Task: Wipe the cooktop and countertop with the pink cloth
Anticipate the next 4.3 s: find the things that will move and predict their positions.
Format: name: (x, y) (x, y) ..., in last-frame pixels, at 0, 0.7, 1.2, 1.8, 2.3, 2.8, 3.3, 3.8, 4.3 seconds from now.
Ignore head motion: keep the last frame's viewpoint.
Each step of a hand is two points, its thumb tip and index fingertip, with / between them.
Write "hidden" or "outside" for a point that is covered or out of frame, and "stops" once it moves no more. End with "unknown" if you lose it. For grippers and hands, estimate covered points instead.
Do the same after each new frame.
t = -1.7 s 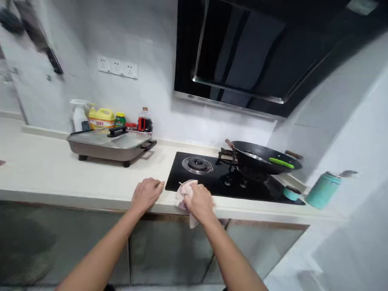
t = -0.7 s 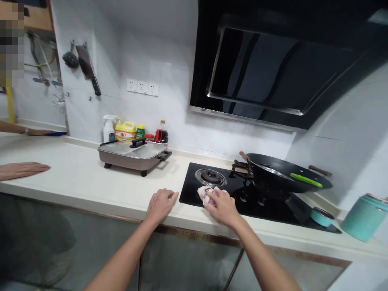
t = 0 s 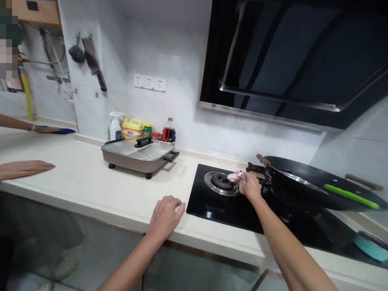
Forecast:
pink cloth: (237, 178) (239, 188) (215, 198) (200, 215) (281, 230) (239, 221) (198, 218) (286, 240) (285, 239)
left hand: (182, 203)/(180, 209) (182, 204)/(181, 207) (183, 204)/(181, 208) (176, 193)/(176, 199) (180, 196)/(177, 205) (181, 197)/(179, 204) (176, 193)/(176, 200) (179, 195)/(177, 202) (182, 195)/(180, 204)
right hand: (243, 179)/(242, 174) (236, 194)/(239, 189) (213, 206)/(214, 195) (204, 226)/(199, 218) (293, 233)/(285, 231) (245, 227)/(241, 219) (201, 228)/(197, 219) (297, 259)/(285, 240) (297, 248)/(284, 236)

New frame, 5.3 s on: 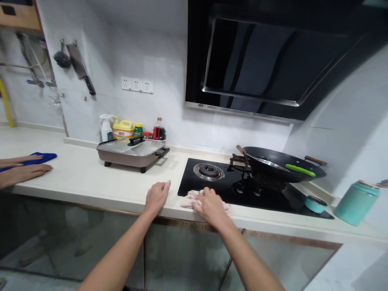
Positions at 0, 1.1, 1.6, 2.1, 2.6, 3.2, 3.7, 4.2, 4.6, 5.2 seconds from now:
pink cloth: (194, 200) (262, 208) (278, 215) (257, 203) (247, 201) (209, 196) (264, 209) (269, 209) (217, 196) (214, 201)
left hand: (169, 181)/(169, 189) (172, 184)/(171, 192) (173, 185)/(172, 193) (176, 184)/(174, 190) (176, 184)/(175, 189) (171, 183)/(171, 190) (170, 182)/(170, 190) (174, 182)/(173, 188) (171, 181)/(173, 189) (146, 167)/(157, 163)
right hand: (195, 202)/(196, 198) (232, 205)/(233, 207) (248, 206)/(251, 207) (228, 201)/(230, 203) (217, 199)/(219, 201) (178, 196)/(180, 194) (235, 204)/(236, 203) (236, 204)/(236, 204) (182, 195)/(184, 194) (187, 197)/(187, 185)

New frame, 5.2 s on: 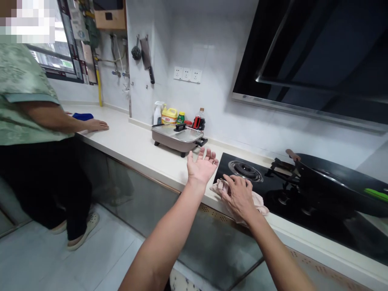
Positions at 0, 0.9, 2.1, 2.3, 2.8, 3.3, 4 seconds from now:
pink cloth: (250, 200) (237, 199) (242, 201) (245, 200) (289, 226) (211, 184) (179, 178)
left hand: (191, 151)/(202, 149) (251, 182)/(252, 191) (254, 208)/(250, 193) (260, 216)/(253, 194) (306, 252)/(293, 224) (219, 187)/(214, 176) (185, 179)/(180, 171)
right hand: (222, 188)/(224, 177) (226, 245)/(215, 239) (295, 232)/(290, 239) (318, 219)/(314, 226) (313, 222)/(308, 225) stops

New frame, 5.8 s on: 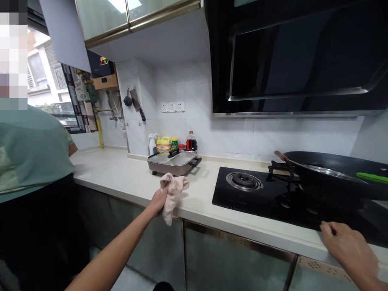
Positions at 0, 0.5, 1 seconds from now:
pink cloth: (173, 194) (186, 198) (192, 195)
left hand: (169, 185)/(171, 188) (176, 182)/(175, 182) (193, 202)/(192, 193)

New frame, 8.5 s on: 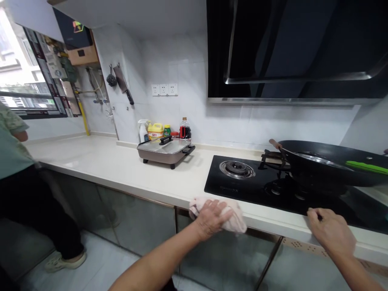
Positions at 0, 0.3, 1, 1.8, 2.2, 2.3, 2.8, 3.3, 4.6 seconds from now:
pink cloth: (223, 213) (165, 198) (191, 203) (255, 220) (258, 223) (247, 217) (313, 232) outside (292, 201)
left hand: (227, 228)/(231, 213) (166, 207)/(169, 193) (192, 212)/(198, 197) (274, 240)/(283, 219) (218, 188)/(219, 183) (210, 184)/(208, 180) (212, 188)/(208, 182) (213, 188)/(209, 182) (212, 189)/(211, 185)
right hand: (310, 210)/(309, 216) (309, 209)/(308, 216) (310, 207)/(308, 214) (275, 226)/(276, 210) (248, 229)/(249, 204) (239, 223)/(240, 201) (305, 239)/(302, 217) outside (295, 205)/(289, 201)

